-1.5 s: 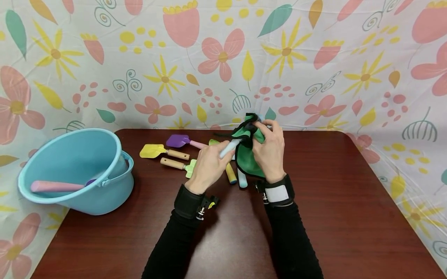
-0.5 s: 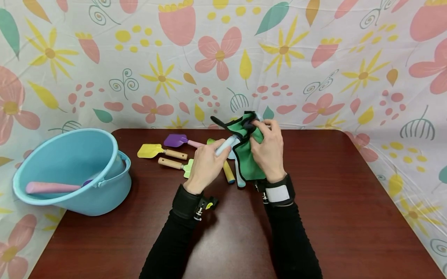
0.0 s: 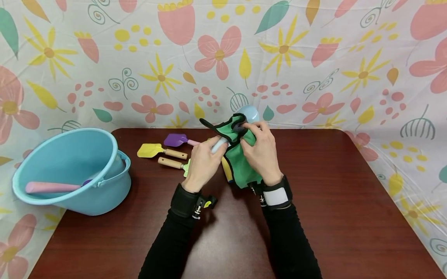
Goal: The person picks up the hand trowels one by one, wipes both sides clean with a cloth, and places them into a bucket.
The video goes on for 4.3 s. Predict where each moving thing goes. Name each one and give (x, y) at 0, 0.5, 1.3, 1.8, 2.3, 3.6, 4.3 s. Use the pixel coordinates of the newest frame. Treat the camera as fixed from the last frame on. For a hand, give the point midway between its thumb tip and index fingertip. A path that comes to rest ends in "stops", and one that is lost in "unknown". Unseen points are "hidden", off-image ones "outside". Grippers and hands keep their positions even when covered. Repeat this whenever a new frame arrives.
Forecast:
large light blue trowel: (238, 128) (239, 134) (234, 125) (247, 132) (250, 143) (249, 145) (242, 133)
green and gray cloth: (240, 150) (254, 144) (276, 140) (259, 147) hidden (270, 153) (252, 149)
left hand: (233, 141) (238, 143) (231, 140) (239, 148) (240, 152) (238, 153) (231, 145)
right hand: (249, 131) (267, 124) (298, 118) (276, 125) unknown

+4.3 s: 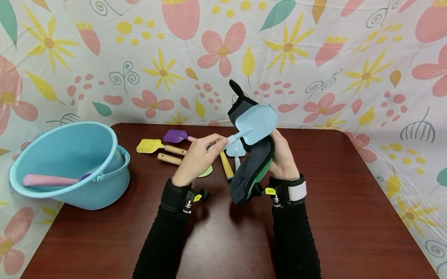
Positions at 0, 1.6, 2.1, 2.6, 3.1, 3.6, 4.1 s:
large light blue trowel: (244, 131) (260, 155) (255, 141) (256, 151) (250, 146) (257, 144) hidden
green and gray cloth: (254, 147) hidden hidden (266, 129) (287, 134) hidden hidden
left hand: (234, 143) (247, 162) (244, 151) (245, 158) (239, 153) (248, 153) unknown

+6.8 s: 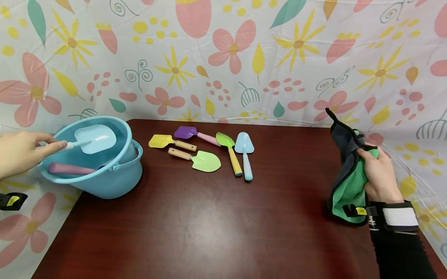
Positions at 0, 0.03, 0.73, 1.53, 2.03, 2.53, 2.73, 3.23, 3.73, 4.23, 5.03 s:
large light blue trowel: (81, 143) (82, 143) (99, 163) (96, 167) (89, 173) stops
green and gray cloth: (350, 172) (350, 173) (341, 181) (331, 186) (334, 187) (340, 184) (340, 182) (330, 175) (317, 169) (302, 163) (268, 149)
light green trowel with wooden handle: (195, 159) (195, 159) (195, 159) (195, 159) (195, 159) (195, 159) (195, 159) (195, 159) (195, 158) (196, 158) (211, 145)
left hand: (64, 143) (65, 144) (96, 163) (105, 166) (113, 149) (150, 142) (168, 144) (194, 153) (197, 156) (198, 161) (215, 151)

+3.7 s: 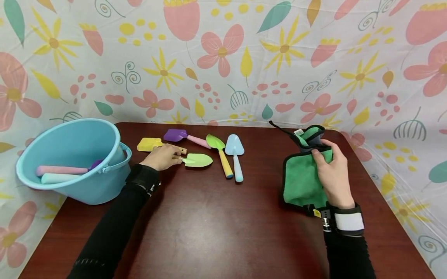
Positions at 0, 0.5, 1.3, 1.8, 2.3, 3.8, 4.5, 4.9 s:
green and gray cloth: (305, 168) (290, 163) (258, 150) (241, 137) (233, 139) (260, 139) (237, 143) (233, 144)
light green trowel with wooden handle: (186, 160) (187, 161) (201, 148) (218, 137) (222, 136) (232, 142) (225, 136) (224, 137)
left hand: (188, 159) (188, 164) (205, 153) (225, 141) (226, 140) (236, 144) (230, 139) (229, 145)
right hand: (324, 143) (307, 138) (279, 122) (257, 118) (242, 129) (272, 122) (245, 131) (238, 135)

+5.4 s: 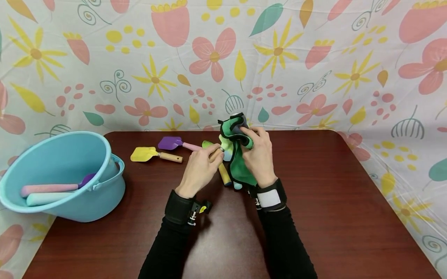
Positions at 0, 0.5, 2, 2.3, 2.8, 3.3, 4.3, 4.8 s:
green and gray cloth: (238, 150) (252, 145) (231, 151) (241, 147) (259, 143) (265, 145) (265, 132) (278, 132)
light green trowel with wooden handle: (223, 147) (227, 146) (220, 141) (226, 143) (232, 144) (235, 143) (244, 153) (245, 157)
left hand: (230, 149) (231, 150) (226, 143) (232, 146) (236, 149) (238, 147) (244, 162) (244, 164)
right hand: (247, 135) (263, 129) (238, 138) (251, 132) (275, 124) (287, 122) (277, 128) (295, 122)

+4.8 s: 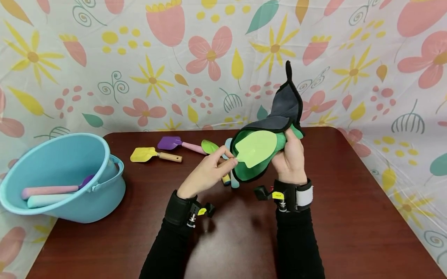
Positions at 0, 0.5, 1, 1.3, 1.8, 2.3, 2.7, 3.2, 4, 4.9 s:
green and gray cloth: (275, 130) (270, 134) (248, 141) (251, 142) (267, 127) (277, 129) (266, 133) (251, 139) (265, 126) (262, 132)
light green trowel with wooden handle: (242, 156) (234, 146) (229, 138) (234, 142) (239, 153) (235, 153) (238, 148) (237, 147) (239, 154) (231, 144)
left hand: (242, 163) (236, 153) (231, 148) (236, 152) (239, 160) (235, 159) (236, 155) (235, 156) (235, 163) (230, 152)
right hand: (292, 120) (289, 120) (264, 121) (266, 123) (282, 122) (295, 117) (281, 120) (268, 125) (281, 120) (280, 116)

